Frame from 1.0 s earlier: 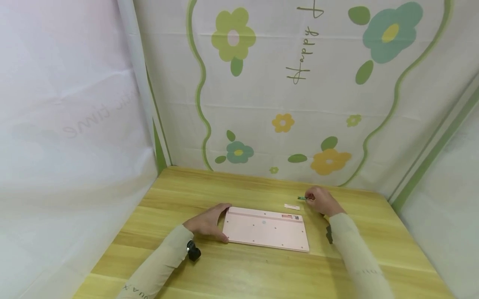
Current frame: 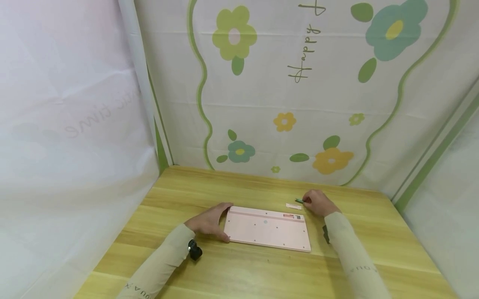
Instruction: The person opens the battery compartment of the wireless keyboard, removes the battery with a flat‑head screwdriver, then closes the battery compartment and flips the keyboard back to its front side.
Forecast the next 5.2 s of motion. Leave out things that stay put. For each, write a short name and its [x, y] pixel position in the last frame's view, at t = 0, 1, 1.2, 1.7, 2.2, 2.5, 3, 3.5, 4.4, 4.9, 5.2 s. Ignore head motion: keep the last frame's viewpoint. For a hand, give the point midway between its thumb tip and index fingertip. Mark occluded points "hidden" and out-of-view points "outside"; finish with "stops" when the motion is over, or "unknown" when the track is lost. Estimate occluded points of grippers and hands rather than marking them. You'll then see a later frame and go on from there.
pink battery compartment cover: [293, 206] [293, 206] [293, 206] [293, 205] [293, 206] [293, 207] [292, 214] stops
right hand: [304, 205] [299, 207] [297, 208] [295, 208] [296, 207] [296, 208] [295, 214] [295, 216] [294, 219] [298, 222] [298, 223]

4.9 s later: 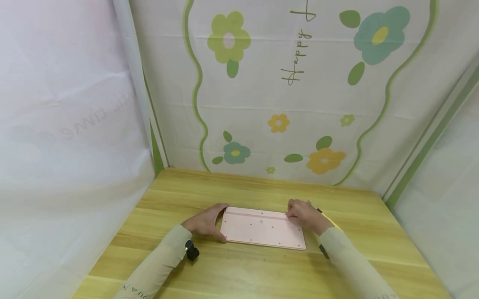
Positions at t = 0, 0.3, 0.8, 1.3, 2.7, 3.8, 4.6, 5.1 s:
pink wireless keyboard: [263, 228] [263, 228] [263, 228] [263, 228] [270, 220] [270, 218] [276, 209] [280, 199]
right hand: [292, 221] [293, 222] [288, 219] [287, 223] [243, 199] [239, 201] [249, 185] [268, 172]

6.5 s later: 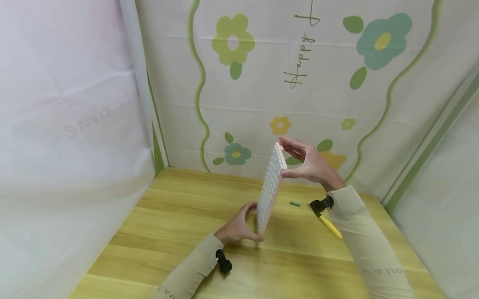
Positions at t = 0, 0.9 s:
pink wireless keyboard: [271, 190] [262, 209]
left hand: [261, 222] [223, 217]
right hand: [281, 156] [301, 202]

